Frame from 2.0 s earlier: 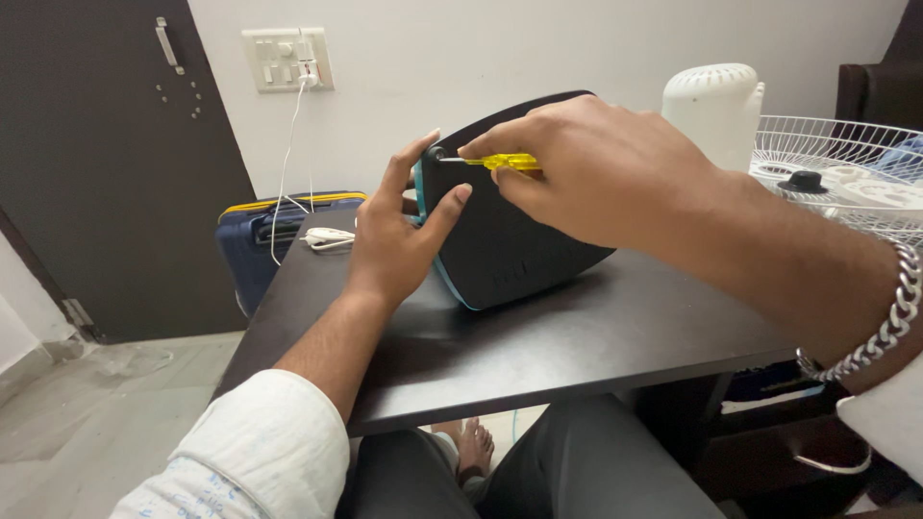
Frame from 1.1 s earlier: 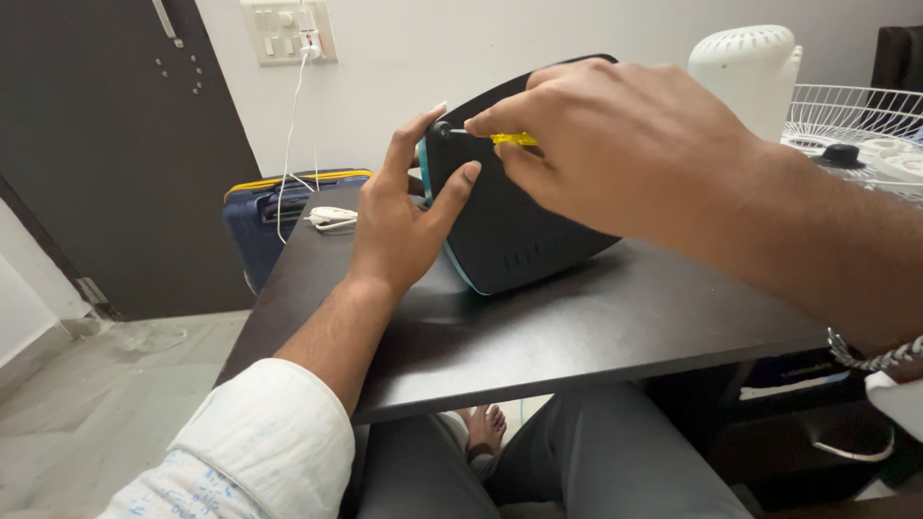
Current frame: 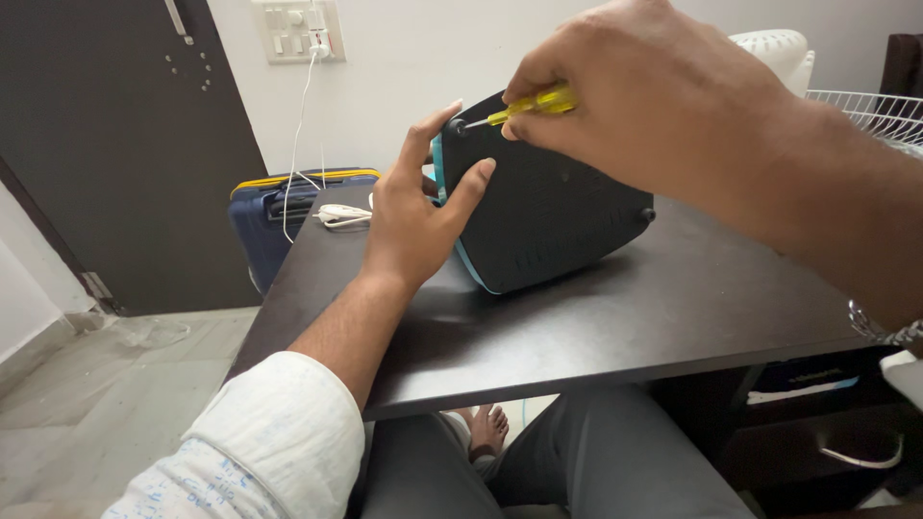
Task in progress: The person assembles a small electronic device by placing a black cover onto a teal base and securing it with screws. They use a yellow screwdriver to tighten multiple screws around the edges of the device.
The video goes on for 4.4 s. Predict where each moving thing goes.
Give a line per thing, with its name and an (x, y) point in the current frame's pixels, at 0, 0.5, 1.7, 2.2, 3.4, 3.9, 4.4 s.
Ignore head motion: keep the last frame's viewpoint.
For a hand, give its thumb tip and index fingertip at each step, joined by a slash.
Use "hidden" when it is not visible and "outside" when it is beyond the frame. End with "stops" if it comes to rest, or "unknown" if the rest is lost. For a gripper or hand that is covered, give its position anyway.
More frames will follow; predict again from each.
yellow screwdriver: (525, 108) (518, 122) (528, 138) (620, 139) (892, 160) (917, 202) (882, 179)
black and teal fan base: (544, 185) (540, 188) (538, 175) (536, 178) (522, 168) stops
left hand: (486, 173)/(452, 108) (492, 169)/(454, 103) (488, 165)/(455, 101) (465, 155)/(440, 96) (735, 137)/(733, 120) (822, 241)/(802, 228) (814, 248)/(818, 239)
right hand: (525, 135)/(530, 100) (504, 128)/(512, 116) (508, 125)/(519, 146) (627, 135)/(598, 165) (876, 154)/(854, 171) (875, 214)/(871, 227) (852, 192)/(846, 202)

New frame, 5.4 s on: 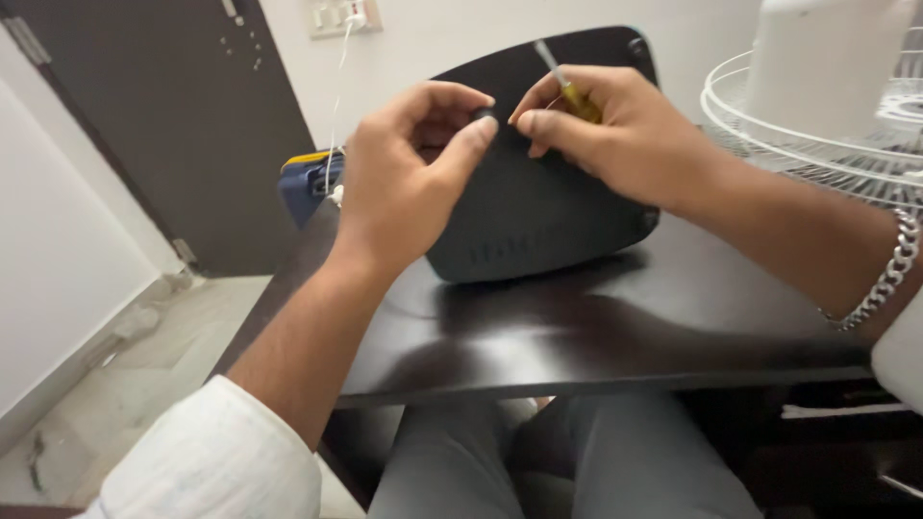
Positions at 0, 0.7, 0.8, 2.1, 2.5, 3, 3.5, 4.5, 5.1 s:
yellow screwdriver: (568, 91) (544, 191) (546, 177) (531, 226) (535, 218) (532, 219) (534, 218) (541, 211) (540, 189)
black and teal fan base: (537, 159) (537, 159) (537, 159) (556, 136) (562, 138) (566, 136) (562, 136) stops
black rubber foot with screw: (485, 115) (450, 202) (454, 196) (476, 251) (481, 249) (480, 252) (481, 253) (486, 244) (479, 251)
left hand: (489, 127)/(485, 111) (458, 210)/(457, 190) (458, 207)/(459, 186) (452, 198)/(436, 164) (460, 202)/(436, 164) (468, 209)/(440, 147) (467, 211)/(434, 142) (486, 266)/(494, 204) (497, 270)/(496, 238)
right hand: (531, 126)/(524, 129) (479, 220)/(474, 189) (484, 212)/(476, 190) (495, 260)/(487, 235) (500, 253)/(497, 236) (500, 253)/(500, 242) (498, 254)/(496, 248) (499, 244)/(515, 243) (545, 216)/(547, 187)

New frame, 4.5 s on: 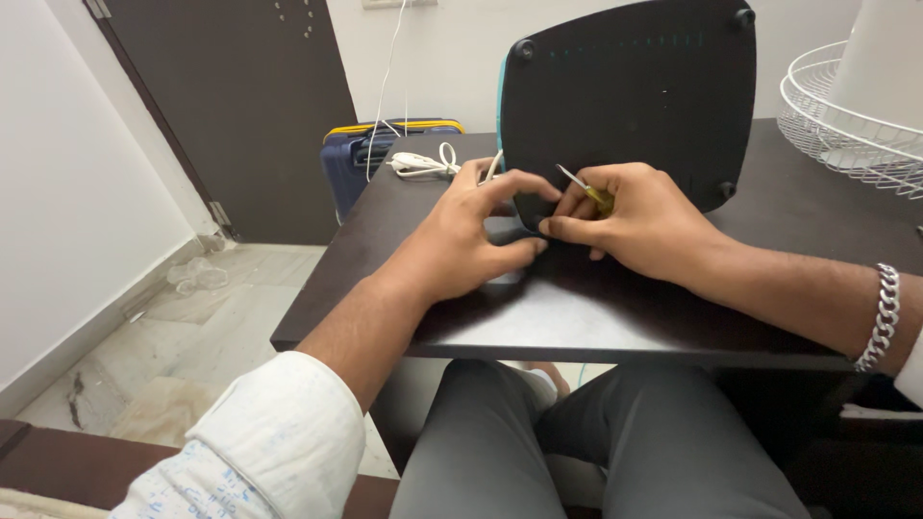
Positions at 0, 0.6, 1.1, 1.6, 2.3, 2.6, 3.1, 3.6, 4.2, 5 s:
yellow screwdriver: (591, 195) (591, 173) (593, 236) (623, 239) (621, 249) (621, 245) (621, 244) (600, 234) (598, 218) (586, 245)
left hand: (535, 246)/(548, 184) (545, 251)/(545, 220) stops
right hand: (548, 226)/(561, 226) (595, 199)/(598, 171) (597, 254)/(597, 225) (621, 258)/(609, 219) (614, 265)/(625, 242) (617, 261)/(624, 238) (617, 259)/(626, 235) (574, 253)/(597, 220) (580, 237)/(587, 185) (593, 279)/(565, 263)

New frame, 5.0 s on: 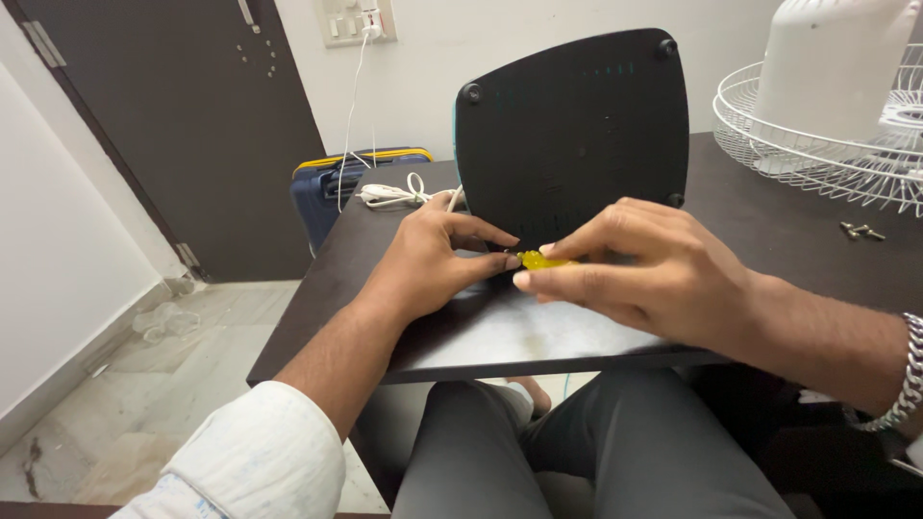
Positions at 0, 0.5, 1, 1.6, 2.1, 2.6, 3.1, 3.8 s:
yellow screwdriver: (542, 261) (537, 262) (546, 269) (550, 274) (553, 279) (532, 250) (554, 232) hidden
right hand: (553, 292)/(523, 280) (554, 290)/(528, 283) (554, 286)/(514, 280) (550, 285)/(512, 265) (544, 302)/(515, 268) (561, 265)/(520, 231) (567, 264)/(522, 248) (541, 285)/(507, 268)

